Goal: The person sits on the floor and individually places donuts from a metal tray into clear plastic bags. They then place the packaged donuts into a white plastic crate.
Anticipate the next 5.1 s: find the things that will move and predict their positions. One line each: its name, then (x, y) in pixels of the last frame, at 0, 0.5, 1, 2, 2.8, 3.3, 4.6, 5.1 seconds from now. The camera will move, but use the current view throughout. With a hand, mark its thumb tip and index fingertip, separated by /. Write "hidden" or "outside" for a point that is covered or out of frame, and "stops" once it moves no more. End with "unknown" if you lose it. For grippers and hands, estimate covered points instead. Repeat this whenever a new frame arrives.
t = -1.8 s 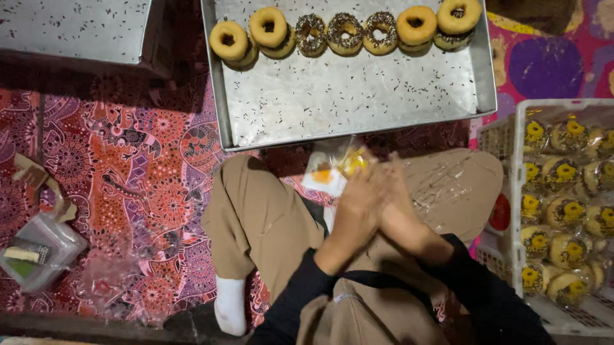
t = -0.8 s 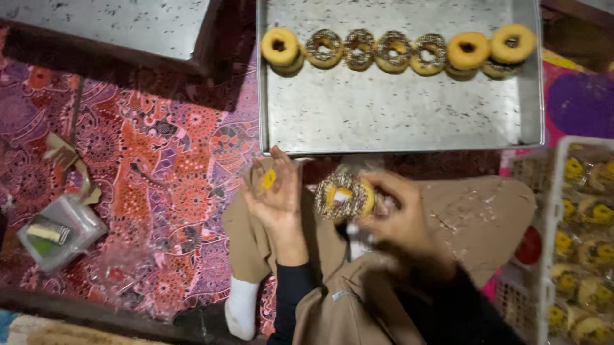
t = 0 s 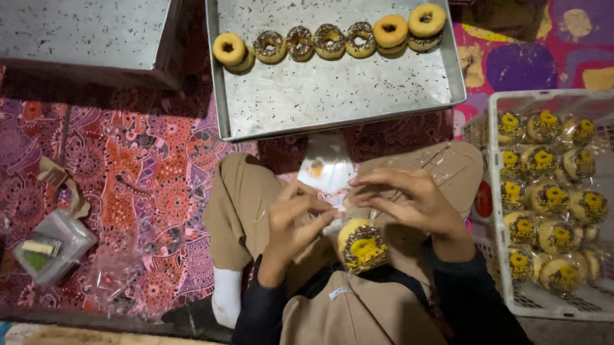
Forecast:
chocolate sprinkle donut: (363, 245) (313, 190) (268, 181) (277, 148) (277, 148) (277, 148) (277, 148) hidden
chocolate sprinkle donut: (229, 49) (229, 49) (229, 49) (229, 49) (222, 37) (271, 151) (291, 205) (277, 163)
clear plastic bag with yellow logo: (362, 243) (312, 192) (268, 181) (277, 148) (277, 148) (277, 148) (277, 148) hidden
clear plastic bag with yellow logo: hidden hidden hidden (319, 138) (200, 156) (262, 145) (290, 200) (277, 164)
left hand: (333, 214)/(327, 206) (301, 197)/(300, 195) (256, 181)/(252, 187) (327, 157)/(333, 151) (185, 164)/(193, 151) (250, 157)/(245, 132) (269, 168)/(272, 172) (266, 172)/(262, 178)
right hand: (362, 206)/(351, 190) (362, 191)/(360, 173) (290, 184)/(287, 187) (337, 168)/(331, 162) (224, 59)/(229, 30) (296, 171)/(292, 138) (329, 182)/(320, 167) (319, 164)/(320, 160)

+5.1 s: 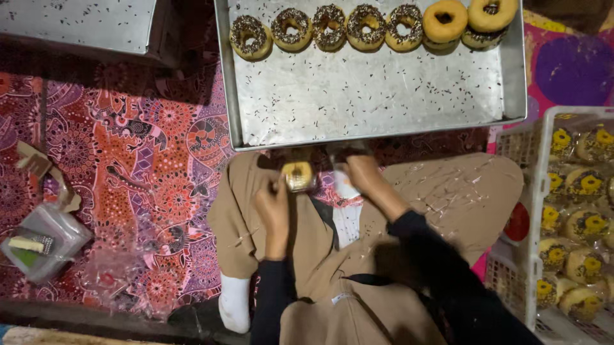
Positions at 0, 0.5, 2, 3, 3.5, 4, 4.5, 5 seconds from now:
chocolate sprinkle donut: (297, 175) (300, 158) (300, 158) (300, 158) (300, 158) (300, 158) hidden hidden
chocolate sprinkle donut: (444, 20) (444, 20) (359, 206) (405, 298) (327, 263) (280, 199) (296, 156) (303, 158)
clear plastic bag with yellow logo: (297, 177) (300, 158) (300, 158) (300, 158) (300, 158) (300, 158) hidden hidden
clear plastic bag with yellow logo: hidden (357, 160) (345, 204) (408, 305) (326, 260) (283, 200) (296, 156) (303, 158)
clear plastic bag with yellow logo: hidden hidden hidden hidden hidden hidden (343, 177) (403, 163)
left hand: (283, 181)/(278, 187) (368, 183)/(369, 171) (304, 201)/(310, 169) (382, 303)/(377, 300) (309, 242)/(310, 239) (268, 201)/(265, 203) (304, 165)/(290, 159) (371, 167)/(366, 142)
right hand: (339, 169)/(339, 163) (367, 193)/(361, 179) (376, 236)/(386, 208) (442, 328)/(432, 305) (399, 223)/(389, 202) (320, 202)/(324, 201) (340, 152)/(336, 138) (391, 213)/(387, 177)

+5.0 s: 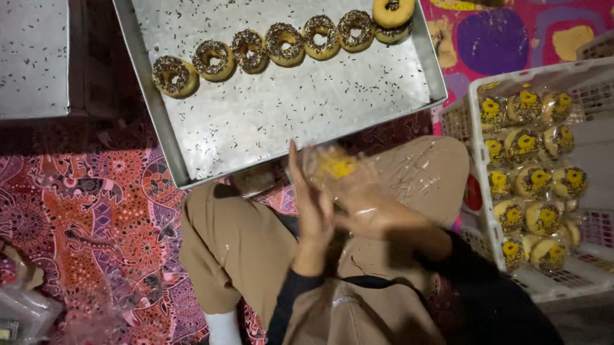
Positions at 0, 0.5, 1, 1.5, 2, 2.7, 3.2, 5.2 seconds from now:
chocolate sprinkle donut: (393, 9) (388, 2) (276, 208) (332, 309) (333, 330) (236, 234) (293, 220) hidden
clear plastic bag with yellow logo: (336, 169) (237, 195) (267, 200) (324, 283) (329, 292) (239, 224) (293, 216) hidden
left hand: (302, 181)/(294, 158) (208, 195)/(222, 181) (250, 207)/(245, 178) (272, 247)/(283, 231) (324, 323)/(311, 316) (219, 248)/(218, 245) (256, 212)/(251, 208) (284, 186)/(276, 172)
right hand: (339, 218)/(328, 184) (373, 30)/outside (308, 221)/(303, 188) (333, 272)/(313, 261) (341, 322)/(328, 312) (259, 224)/(258, 219) (297, 221)/(290, 203) (486, 220)/(502, 192)

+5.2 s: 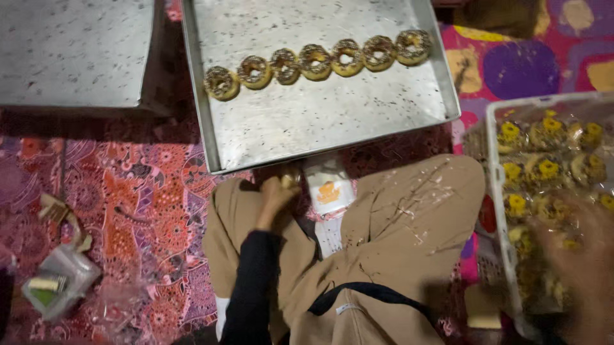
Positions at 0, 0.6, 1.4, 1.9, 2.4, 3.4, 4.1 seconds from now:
chocolate sprinkle donut: (289, 179) (345, 221) outside hidden hidden hidden hidden
clear plastic bag with yellow logo: (289, 179) (345, 221) outside hidden hidden hidden hidden
left hand: (303, 188)/(298, 175) (311, 220)/(341, 200) (301, 218)/(294, 221) (276, 212)/(267, 208) (269, 219)/(263, 213) (318, 203)/(307, 183) (307, 185)/(296, 183)
right hand: (494, 228)/(511, 200) (335, 249)/(336, 197) outside (563, 293)/(605, 298) unknown

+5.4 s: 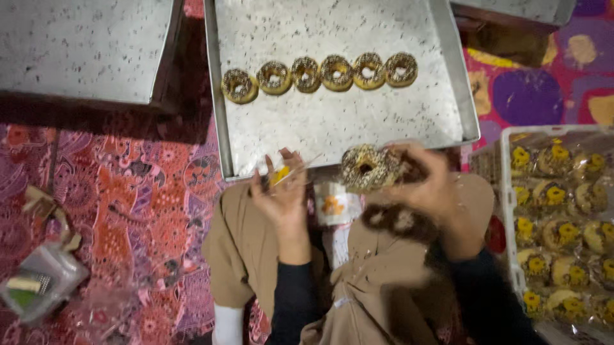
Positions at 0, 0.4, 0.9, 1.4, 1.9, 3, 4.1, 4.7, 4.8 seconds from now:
chocolate sprinkle donut: (366, 169) (345, 213) (322, 229) (337, 269) (355, 262) (280, 237) (293, 186) stops
chocolate sprinkle donut: (400, 69) (400, 69) (400, 69) (400, 69) (400, 69) (400, 69) (400, 69) (404, 59) (381, 122)
clear plastic bag with yellow logo: (282, 175) (302, 201) (313, 220) (335, 265) (352, 262) (280, 235) (293, 186) stops
clear plastic bag with yellow logo: hidden hidden hidden hidden hidden hidden (389, 185) (256, 203) (256, 189)
left hand: (256, 177)/(266, 160) (269, 201)/(275, 177) (311, 234)/(279, 173) (305, 233)/(299, 212) (330, 282)/(330, 275) (255, 215)/(257, 215) (365, 224)/(366, 197) (230, 208)/(246, 194) (235, 193)/(252, 180)
right hand: (379, 185)/(385, 146) (355, 229)/(364, 201) (338, 242)/(344, 207) (344, 272)/(332, 261) (359, 294)/(347, 284) (295, 221)/(293, 216) (356, 231)/(361, 200) (389, 77)/(412, 48) (378, 142)/(394, 102)

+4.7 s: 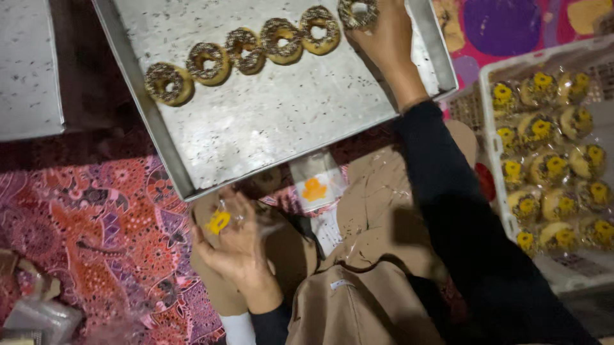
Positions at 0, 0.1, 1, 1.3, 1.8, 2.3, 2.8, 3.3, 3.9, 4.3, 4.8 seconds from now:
chocolate sprinkle donut: (359, 11) (342, 100) (346, 343) (335, 321) (285, 264) (253, 198) (253, 188) stops
chocolate sprinkle donut: (319, 31) (319, 31) (319, 31) (319, 31) (319, 31) (319, 31) (319, 31) (319, 31) (271, 189) (318, 269) (358, 271)
clear plastic bag with yellow logo: (220, 221) (214, 206) outside outside (284, 263) (252, 199) (253, 188) stops
clear plastic bag with yellow logo: hidden hidden hidden hidden hidden (304, 186) (301, 190) (196, 178) (256, 192) (316, 276) (358, 293)
left hand: (194, 228)/(210, 207) (196, 211)/(213, 190) (299, 286)/(310, 274) (335, 337)/(323, 340) (250, 231)/(253, 229) (242, 200)/(238, 205) (327, 189)/(325, 180) (163, 181)/(177, 167) (244, 206)/(227, 167) (278, 248)/(268, 224) (331, 328)/(327, 323)
right hand: (345, 36)/outside (344, 121)/(354, 71) (337, 298)/(323, 285) (347, 334)/(339, 323) (315, 227)/(303, 208) (302, 182)/(308, 176) (335, 206)/(326, 195) (308, 76)/(343, 26) (299, 218)/(300, 177) (328, 284)/(314, 274) (359, 300)/(356, 293)

